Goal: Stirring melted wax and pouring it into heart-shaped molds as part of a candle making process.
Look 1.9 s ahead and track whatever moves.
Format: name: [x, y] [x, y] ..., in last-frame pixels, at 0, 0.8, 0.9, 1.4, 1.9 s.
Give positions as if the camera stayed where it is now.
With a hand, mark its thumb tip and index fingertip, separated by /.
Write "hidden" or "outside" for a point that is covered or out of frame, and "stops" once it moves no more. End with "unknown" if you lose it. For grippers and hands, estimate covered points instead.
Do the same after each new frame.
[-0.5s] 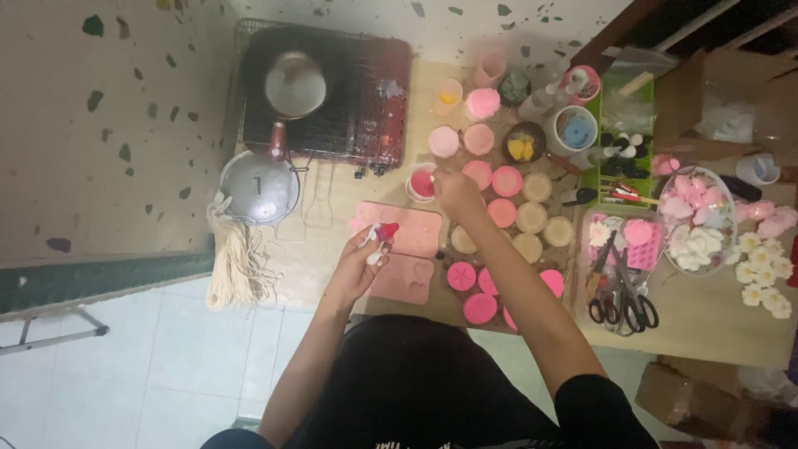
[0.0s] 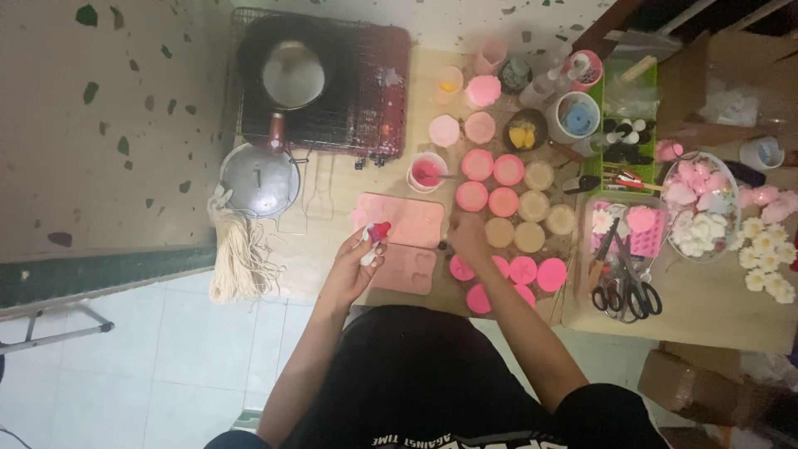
small red dye bottle with white tissue: [377, 233] [426, 247] [431, 247] [459, 251] [503, 250]
small black bottle cap: [443, 246] [454, 249] [459, 251] [486, 255] [518, 253]
left hand: [370, 236]/[384, 227] [416, 247]/[424, 244] [422, 249]/[429, 245] [452, 255]/[457, 248] [501, 253]/[499, 245]
right hand: [449, 225]/[451, 219] [460, 258]/[458, 238] [462, 260]/[462, 242] [484, 261]/[485, 245] [525, 250]/[519, 257]

